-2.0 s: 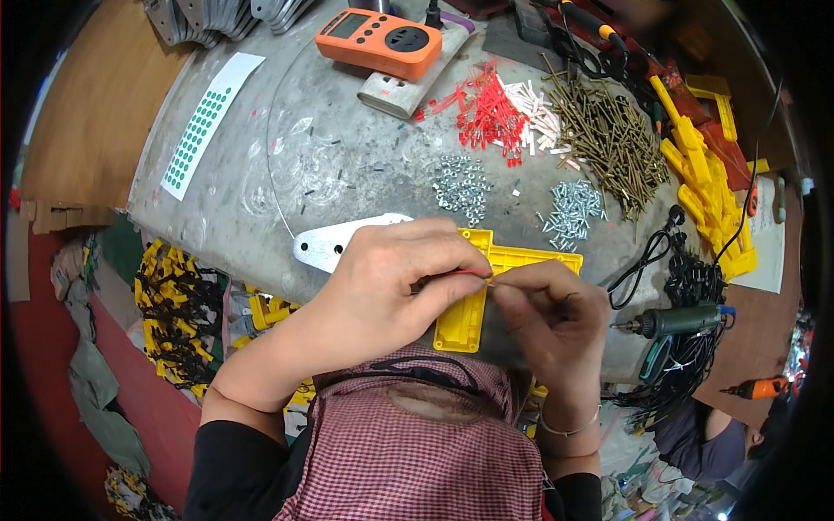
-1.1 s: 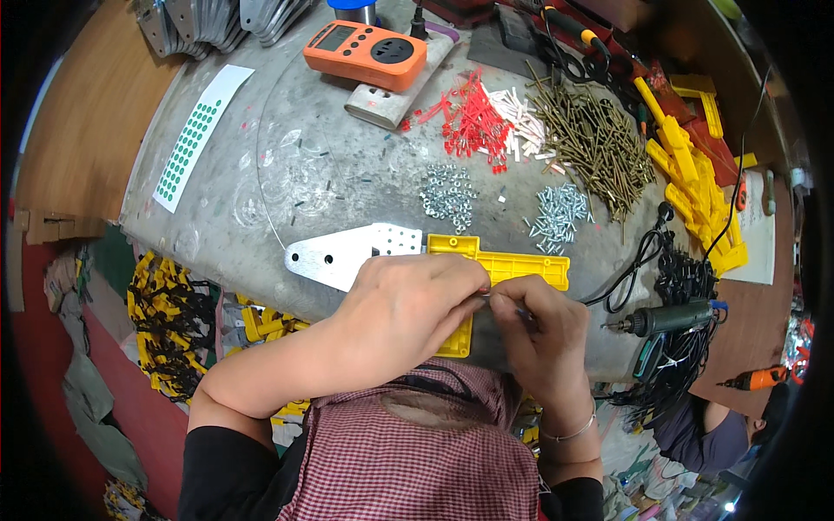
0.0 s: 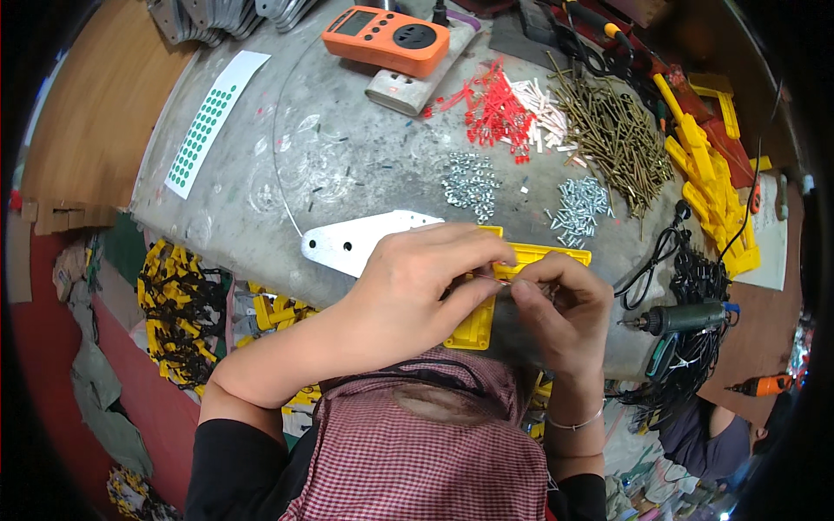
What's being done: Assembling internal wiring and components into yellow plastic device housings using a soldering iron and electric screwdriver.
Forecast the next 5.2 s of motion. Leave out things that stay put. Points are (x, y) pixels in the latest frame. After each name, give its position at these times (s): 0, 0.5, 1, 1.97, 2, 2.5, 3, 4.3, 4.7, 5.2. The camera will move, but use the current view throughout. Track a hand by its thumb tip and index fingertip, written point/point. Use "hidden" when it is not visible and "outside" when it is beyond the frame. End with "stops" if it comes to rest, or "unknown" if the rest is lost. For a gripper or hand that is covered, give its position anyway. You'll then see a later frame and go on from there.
yellow housing base with metal heating plate: (487, 260) (493, 243) (479, 239) (459, 291) (460, 286) (476, 295) (470, 303) (482, 319) (483, 326) (477, 327)
left hand: (488, 283)/(493, 270) (476, 300)/(492, 280) (475, 303)/(492, 288) (473, 273)/(481, 259) (477, 265)/(483, 250) (473, 257)/(481, 248) (474, 268)/(485, 254) (467, 284)/(487, 272) (469, 285)/(481, 272) (469, 289)/(481, 277)
right hand: (512, 283)/(515, 279) (514, 288)/(523, 277) (511, 301)/(527, 291) (504, 274)/(508, 251) (491, 268)/(496, 248) (510, 278)/(510, 265) (508, 265)/(518, 263) (504, 272)/(501, 277) (502, 285)/(504, 281) (500, 300)/(504, 279)

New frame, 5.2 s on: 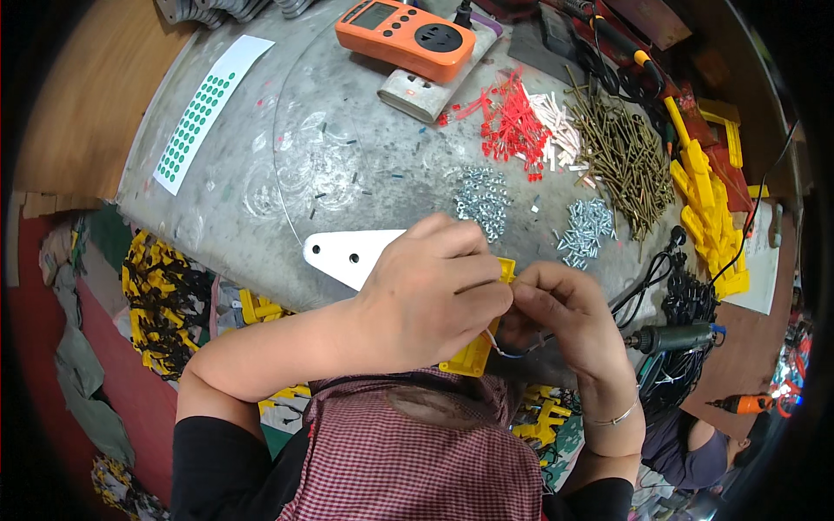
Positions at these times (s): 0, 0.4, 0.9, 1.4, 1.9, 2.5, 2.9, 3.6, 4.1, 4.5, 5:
yellow housing base with metal heating plate: (476, 341) (470, 361) (464, 278) (470, 309) (470, 309) (470, 309) (470, 309) (470, 309) (470, 309) (470, 309) (469, 279)
black and orange soldering iron: (605, 29) (605, 29) (605, 29) (612, 37) (734, 172) (670, 296) (666, 293) (663, 324) (663, 325) (680, 305) (661, 60)
thin solder wire: (278, 180) (275, 174) (273, 167) (272, 140) (314, 133) (352, 135) (345, 131) (383, 146) (321, 151) (280, 157) (279, 154)
left hand: (476, 310)/(491, 301) (486, 319)/(500, 303) (278, 306)/(277, 273) (335, 317)/(328, 300) (432, 286)/(467, 278) (474, 296)/(498, 293) (473, 296)/(498, 297) (477, 324)/(509, 311) (453, 299)/(482, 287) (436, 311)/(443, 275) (465, 331)/(480, 322)
right hand: (506, 322)/(510, 300) (517, 315)/(522, 305) (582, 279)/(544, 281) (636, 108)/(647, 74) (749, 163)/(749, 142) (704, 256)/(677, 243) (699, 255)/(676, 240) (703, 292)/(675, 269) (703, 293)/(676, 274) (718, 276)/(691, 262) (650, 60)/(657, 48)

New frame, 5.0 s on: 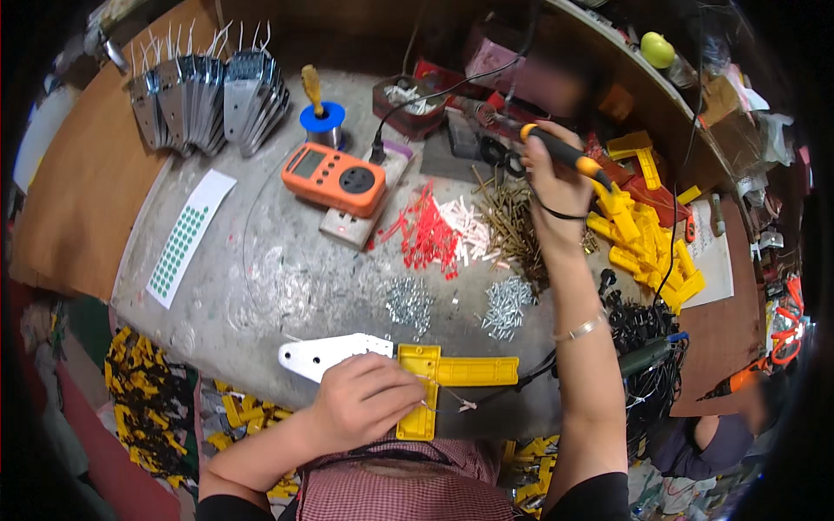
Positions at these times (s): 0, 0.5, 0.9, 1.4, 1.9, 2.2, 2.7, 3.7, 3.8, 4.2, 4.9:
yellow housing base with metal heating plate: (407, 362) (405, 362) (404, 355) (403, 360) (412, 376) (412, 374) (419, 425) (414, 366) (419, 369) (422, 367) (400, 361)
black and orange soldering iron: (540, 137) (501, 128) stops
small green and orange screwdriver: hidden hidden (579, 194) (579, 194) (579, 194) (579, 194) (579, 194) (619, 234) (619, 317) (539, 380) hidden
left hand: (412, 402)/(419, 392) (403, 393)/(417, 383) (412, 387)/(416, 375) (407, 400)/(408, 391) (417, 383)/(426, 361) (410, 385)/(415, 365) (424, 398)/(432, 387) (403, 375)/(402, 383) (406, 376)/(406, 384) (422, 392)/(417, 380) (555, 380)/(550, 371)
right hand: (531, 140)/(538, 125) (466, 409)/(471, 390) (454, 390)/(459, 376) (442, 388)/(449, 390) (455, 370)/(459, 371) (437, 384)/(446, 382) (427, 425)/(444, 409) (617, 236)/(600, 220) (650, 301)/(605, 327) (566, 341)/(508, 401) (480, 377)/(474, 428)

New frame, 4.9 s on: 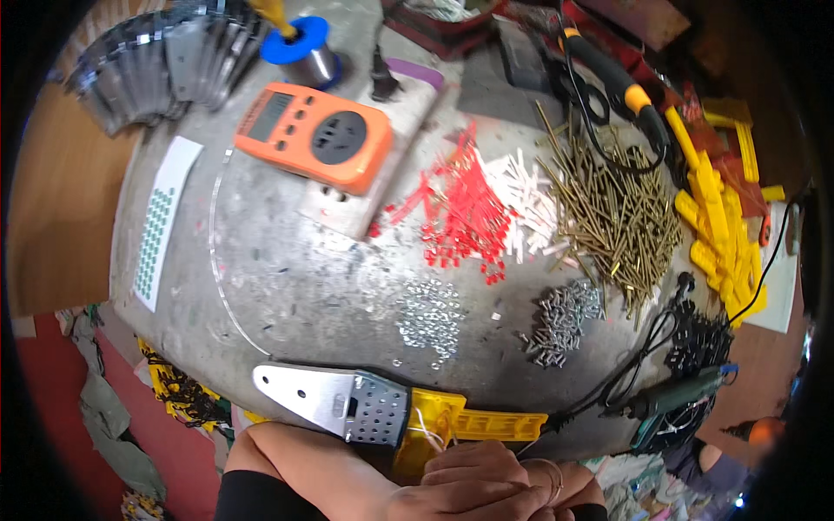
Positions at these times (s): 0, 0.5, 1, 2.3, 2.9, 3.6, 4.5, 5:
yellow housing base with metal heating plate: (410, 417) (410, 417) (410, 385) (364, 361) hidden hidden hidden hidden
yellow housing cover: hidden hidden hidden (752, 147) (752, 147) (752, 147) (752, 147) (739, 136)
yellow housing cover: hidden hidden hidden hidden hidden hidden (731, 185) (710, 215)
yellow plastic housing piece: (779, 199) (779, 199) (779, 199) (779, 199) (769, 193) (769, 264) stops
left hand: (591, 513)/(588, 515) (476, 514)/(496, 463) (431, 463)/(445, 437) (407, 424)/(445, 398) (386, 424)/(426, 404) (396, 430)/(428, 407) (386, 432)/(414, 408) (344, 422)/(370, 399)
right hand: (511, 451)/(487, 499) (677, 276)/(669, 238) (579, 425)/(578, 408) (716, 351)/(720, 341) (769, 186)/(783, 178) (772, 202)/(774, 196) (750, 168)/(738, 171) (713, 102)/(711, 104)

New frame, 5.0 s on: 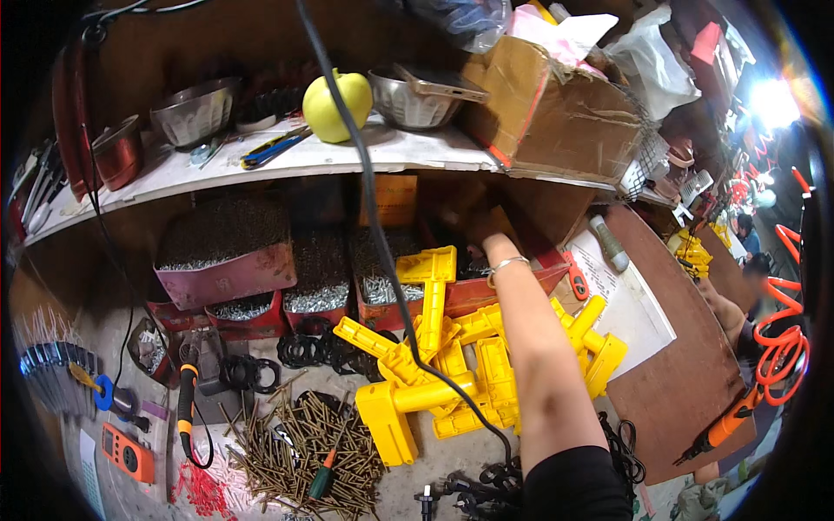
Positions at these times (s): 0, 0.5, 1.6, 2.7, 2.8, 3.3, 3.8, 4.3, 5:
yellow housing cover: (497, 225) (494, 220) (628, 451) outside outside outside outside outside outside
right hand: (455, 218)/(460, 218) (512, 244)/(514, 236) (572, 513)/(579, 473) outside outside outside outside outside outside

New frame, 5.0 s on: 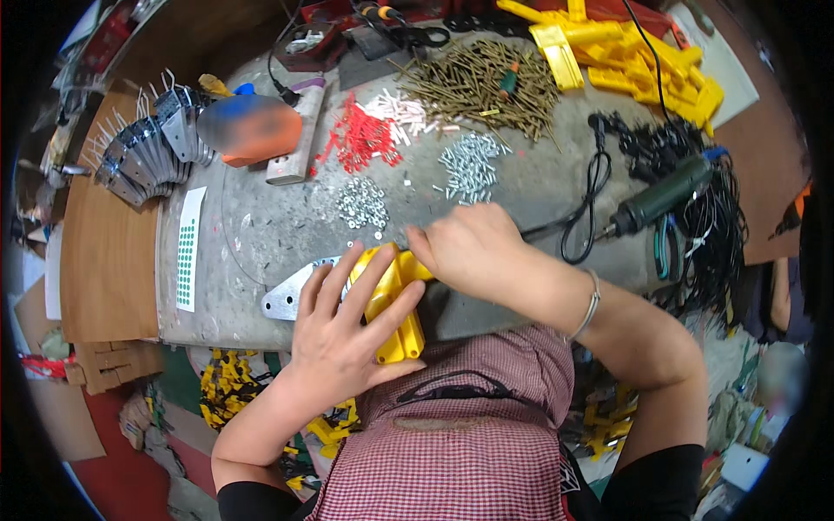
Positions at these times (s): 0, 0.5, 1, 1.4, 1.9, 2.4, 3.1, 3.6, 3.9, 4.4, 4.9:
yellow housing base with metal heating plate: (336, 271) (331, 265) (348, 294) stops
left hand: (411, 361)/(411, 294) (416, 368)/(409, 284) (435, 187)/(431, 181) (363, 270)/(362, 253) (370, 249)/(375, 233) (449, 205)/(451, 198) (376, 386)/(375, 365) (393, 379)/(376, 359) (377, 363)/(357, 334) (356, 341)/(348, 324) (340, 307)/(337, 292)
right hand: (410, 243)/(438, 248) (489, 177)/(481, 157) (503, 166)/(500, 155) (506, 193)/(495, 179) (487, 249)/(474, 237) (499, 276)/(476, 255) (500, 245)/(496, 217) (501, 190)/(504, 180) (502, 193)/(502, 187) (428, 381)/(426, 367) (503, 225)/(501, 216)

